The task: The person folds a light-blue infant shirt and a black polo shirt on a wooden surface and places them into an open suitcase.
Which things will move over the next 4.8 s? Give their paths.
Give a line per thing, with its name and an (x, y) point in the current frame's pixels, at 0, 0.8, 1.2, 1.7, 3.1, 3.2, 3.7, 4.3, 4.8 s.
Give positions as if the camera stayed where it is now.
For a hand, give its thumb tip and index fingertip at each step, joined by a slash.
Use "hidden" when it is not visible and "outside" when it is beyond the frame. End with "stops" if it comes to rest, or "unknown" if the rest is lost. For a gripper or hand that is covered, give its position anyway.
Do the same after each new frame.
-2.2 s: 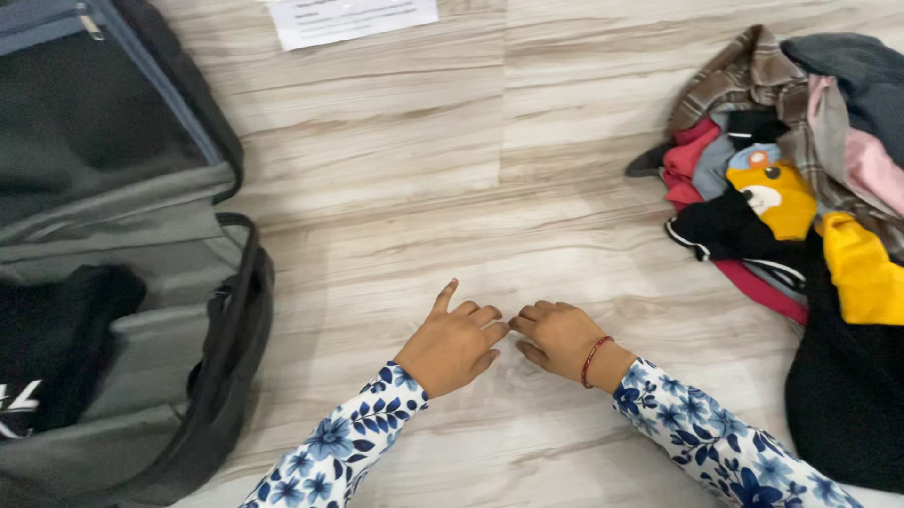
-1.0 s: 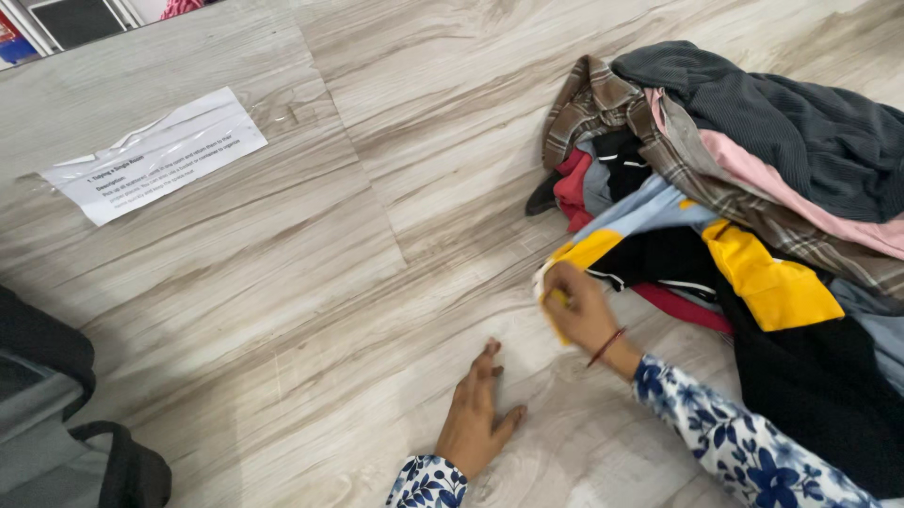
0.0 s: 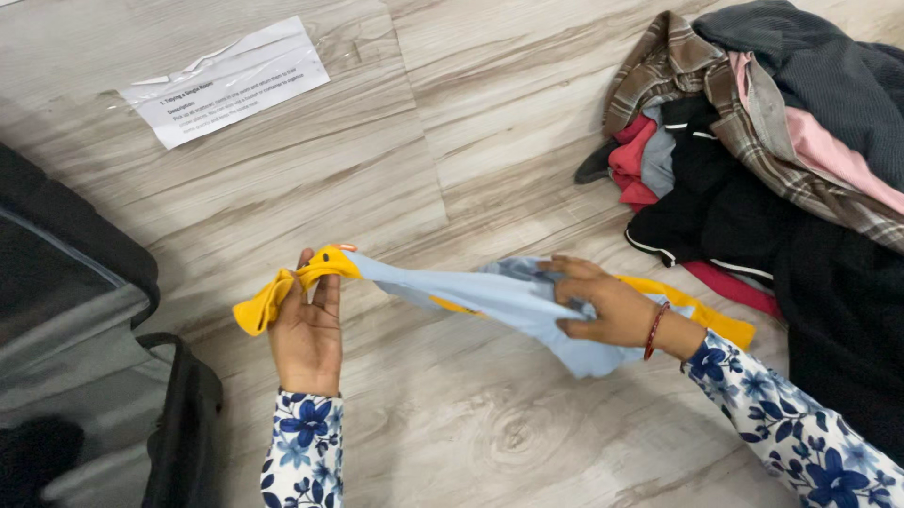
light-blue infant shirt with yellow bear sleeves: (501, 299) (483, 433) (456, 415) (400, 388) (431, 357) (420, 361) (449, 419) (467, 415) (455, 391)
left hand: (291, 278)/(292, 264) (488, 350)/(498, 330) (435, 345)/(403, 304) (373, 331)/(336, 313) (351, 459)/(349, 414) (341, 459)/(343, 428) (424, 446)/(402, 383) (385, 414)/(360, 380) (394, 382)/(370, 340)
right hand: (565, 317)/(562, 297) (560, 476)/(557, 453) (549, 358)/(553, 335) (509, 428)/(484, 375) (533, 441)/(527, 402) (542, 405)/(521, 397) (512, 385)/(492, 332) (529, 339)/(521, 291) (510, 309)/(504, 272)

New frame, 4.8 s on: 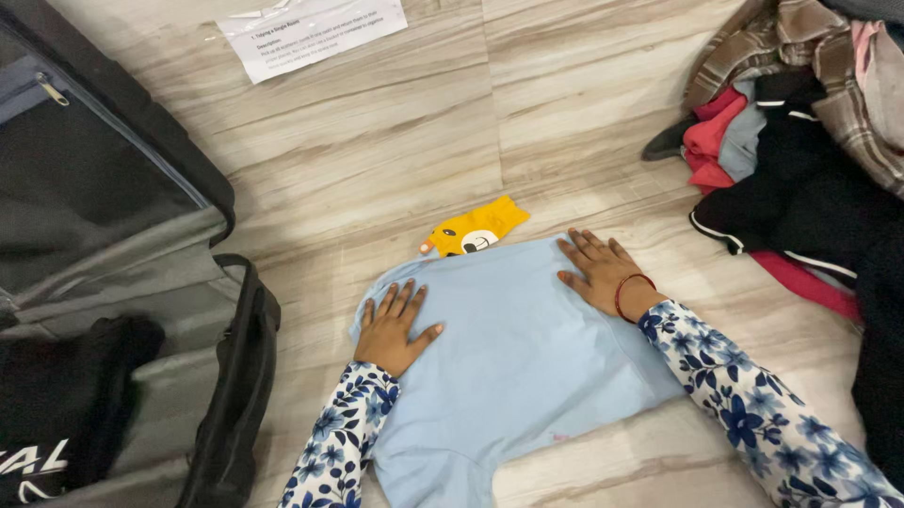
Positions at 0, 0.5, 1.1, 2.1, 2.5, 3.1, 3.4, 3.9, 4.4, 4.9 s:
light-blue infant shirt with yellow bear sleeves: (506, 350) (506, 350) (492, 338) (489, 341) (482, 328) (487, 312) (496, 313) (487, 316) (475, 319) (477, 306)
left hand: (439, 329)/(421, 287) (483, 429)/(484, 366) outside outside (350, 331)/(364, 326) (374, 357)/(376, 359) (397, 381)/(392, 363) (392, 382)/(382, 344) (383, 385)/(396, 359) (411, 411)/(421, 382)
right hand: (563, 278)/(561, 240) (589, 392)/(561, 336) (646, 405)/(637, 389) (651, 388)/(630, 377) (628, 330)/(606, 320) (596, 319)/(584, 289) (625, 317)/(612, 300) (617, 304)/(593, 285) (518, 388)/(486, 340) (381, 295)/(369, 271)

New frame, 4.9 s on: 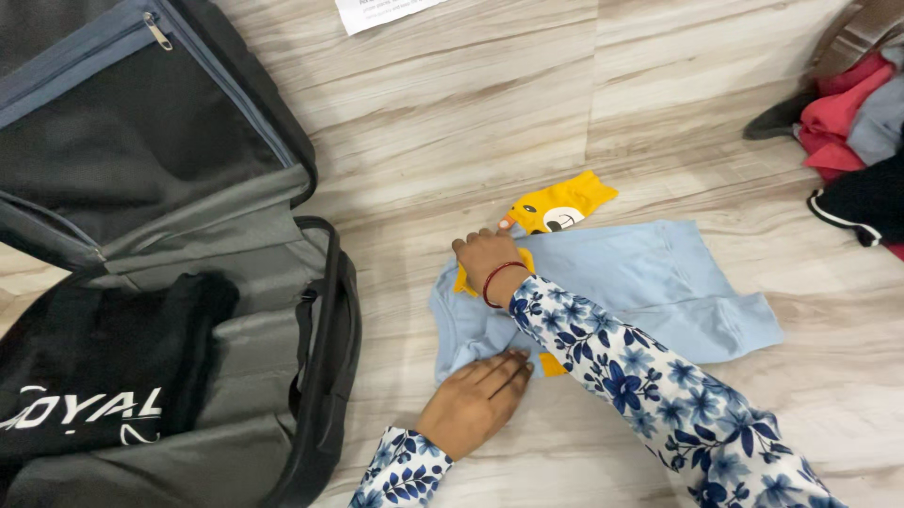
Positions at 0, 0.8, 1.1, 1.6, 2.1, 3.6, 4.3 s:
light-blue infant shirt with yellow bear sleeves: (593, 289) (589, 302) (593, 303) (586, 299) (609, 351) (603, 362) (611, 388)
left hand: (514, 396)/(528, 366) (514, 388)/(520, 351) (473, 366)/(479, 333) (480, 375)/(508, 335) (505, 464)/(523, 416) (465, 284)/(472, 286) (492, 359)/(483, 363)
right hand: (468, 269)/(458, 243) (675, 216)/(700, 143) (724, 292)/(733, 216) (658, 324)/(652, 290) (688, 396)/(664, 335) (718, 261)/(710, 249) (689, 297)/(669, 279)

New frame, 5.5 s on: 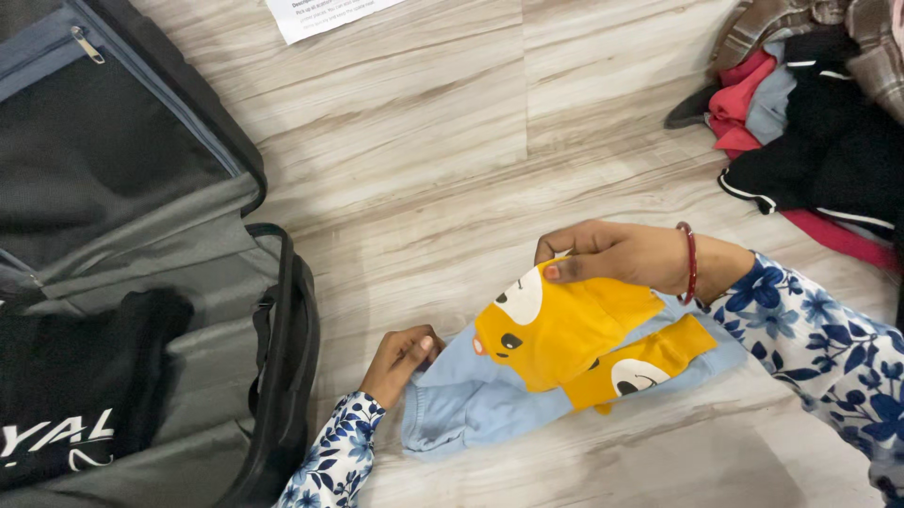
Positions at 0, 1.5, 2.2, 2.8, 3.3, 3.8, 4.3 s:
light-blue infant shirt with yellow bear sleeves: (551, 364) (565, 343) (569, 344) (564, 334) (582, 322) (549, 329) (499, 373)
left hand: (427, 336)/(425, 363) (458, 326)/(450, 290) (428, 309)/(432, 277) (554, 398)/(541, 314) (581, 364)/(548, 307) (575, 385)/(557, 329) (429, 364)/(423, 321)
right hand: (548, 279)/(545, 296) (649, 268)/(641, 252) (688, 243)/(697, 237) (647, 300)/(674, 269) (683, 257)/(690, 211) (528, 269)/(537, 210) (455, 333)/(451, 262)

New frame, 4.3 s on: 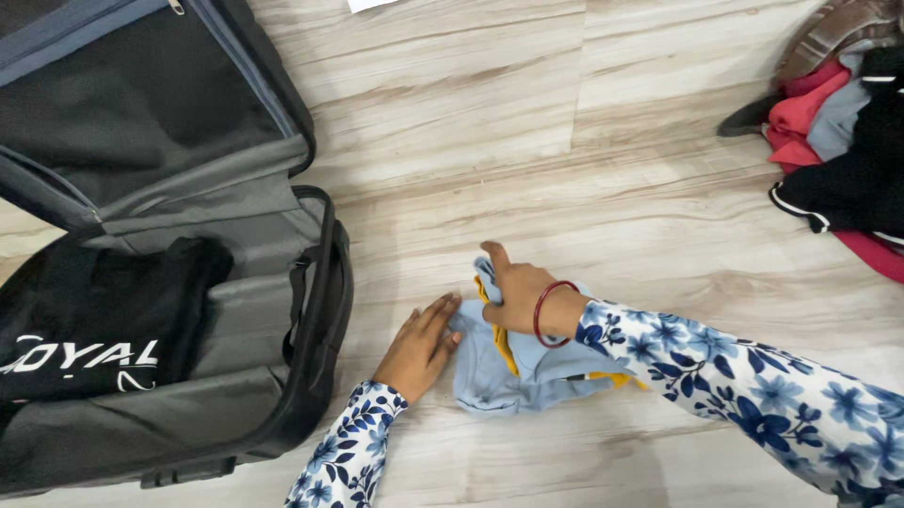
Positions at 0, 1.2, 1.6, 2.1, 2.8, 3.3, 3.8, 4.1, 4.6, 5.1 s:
left hand: (458, 339)/(456, 298) (477, 388)/(472, 360) (455, 365)/(451, 357) (535, 371)/(486, 295) (518, 380)/(473, 306) (519, 376)/(468, 305) (519, 377)/(469, 308) (520, 376)/(470, 305) (518, 379)/(469, 306) (469, 327)/(453, 287)
right hand: (486, 313)/(489, 244) (472, 324)/(477, 258) (538, 333)/(517, 308) (554, 316)/(534, 292) (556, 292)/(554, 291) (563, 275)/(564, 269) (574, 281)/(564, 274) (572, 286)/(568, 279) (524, 370)/(500, 314) (524, 370)/(501, 316)

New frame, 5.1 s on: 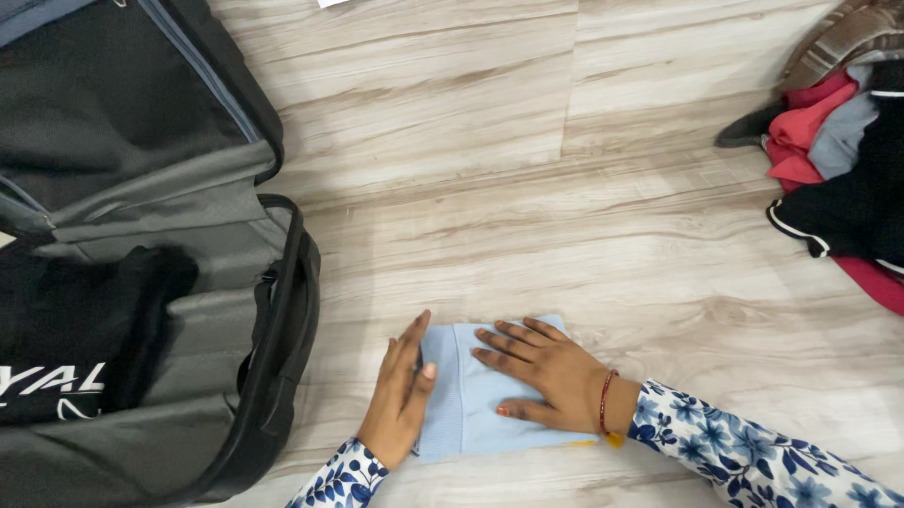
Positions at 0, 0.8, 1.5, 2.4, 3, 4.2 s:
light-blue infant shirt with yellow bear sleeves: (494, 388) (502, 386) (507, 387) (558, 378) (564, 383) (557, 350)
left hand: (441, 366)/(426, 317) (472, 400)/(462, 341) (463, 394)/(451, 334) (465, 401)/(454, 347) (570, 342)/(560, 297) (626, 418)/(645, 407)
right hand: (502, 411)/(478, 350) (547, 368)/(574, 361) (542, 375)/(527, 360) (599, 494)/(541, 424) (598, 295)/(582, 271) (601, 286)/(572, 260)

